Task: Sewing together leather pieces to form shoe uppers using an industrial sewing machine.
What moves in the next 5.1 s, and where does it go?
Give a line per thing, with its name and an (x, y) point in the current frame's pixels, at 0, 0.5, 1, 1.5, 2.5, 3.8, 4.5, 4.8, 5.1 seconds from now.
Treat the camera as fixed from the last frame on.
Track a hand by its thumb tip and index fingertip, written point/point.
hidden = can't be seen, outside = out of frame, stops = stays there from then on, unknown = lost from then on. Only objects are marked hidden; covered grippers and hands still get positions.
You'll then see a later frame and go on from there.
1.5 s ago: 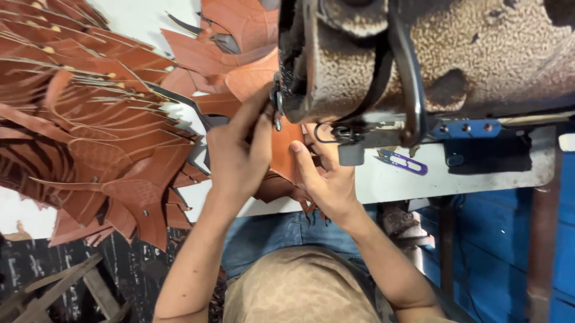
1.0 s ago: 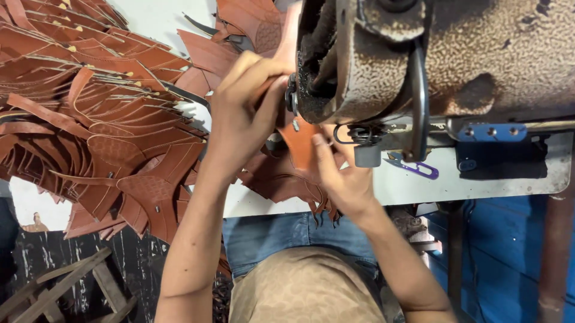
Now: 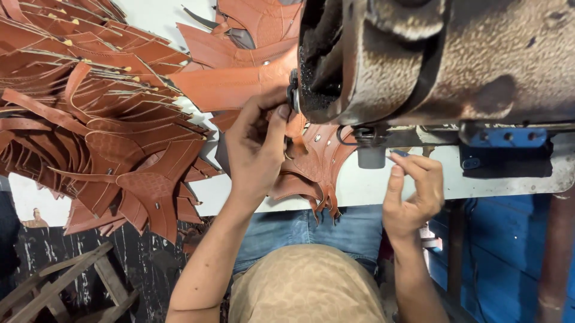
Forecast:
tan leather shoe upper with dark backing: (268, 83) (265, 73) (242, 56) stops
tan leather shoe upper with metal stud: (313, 157) (313, 157) (313, 157) (312, 168) (269, 81) (257, 98) (265, 138) (273, 134) (282, 133)
left hand: (282, 110)/(288, 95) (281, 98)/(288, 90) (184, 9)/(183, 9) (308, 185)/(294, 162) (281, 71)/(287, 71) (252, 88)/(256, 83) (275, 172)/(271, 146) (266, 130)/(258, 100) (269, 113)/(269, 97)

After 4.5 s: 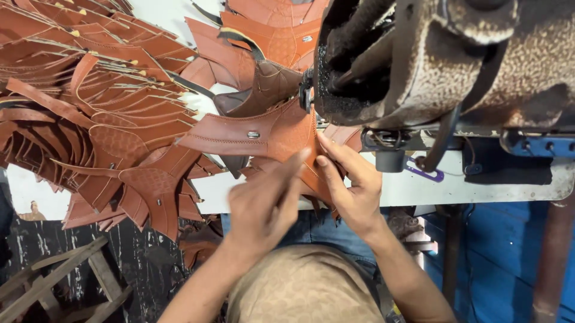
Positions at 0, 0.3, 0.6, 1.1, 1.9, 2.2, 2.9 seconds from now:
tan leather shoe upper with metal stud: (286, 135) (296, 132) (307, 130) (294, 94) (292, 110) (300, 89) (296, 93)
left hand: (295, 170)/(293, 144) (290, 127)/(283, 95) (293, 109)/(294, 93) (285, 96)/(292, 81) (303, 141)/(292, 104) (302, 105)/(303, 80) (289, 105)/(302, 86)
right hand: (321, 161)/(324, 136) (326, 159)/(327, 134) (306, 160)/(331, 116) (339, 139)/(339, 116) (326, 150)/(330, 121) (323, 146)/(330, 118) (378, 129)/(377, 118)

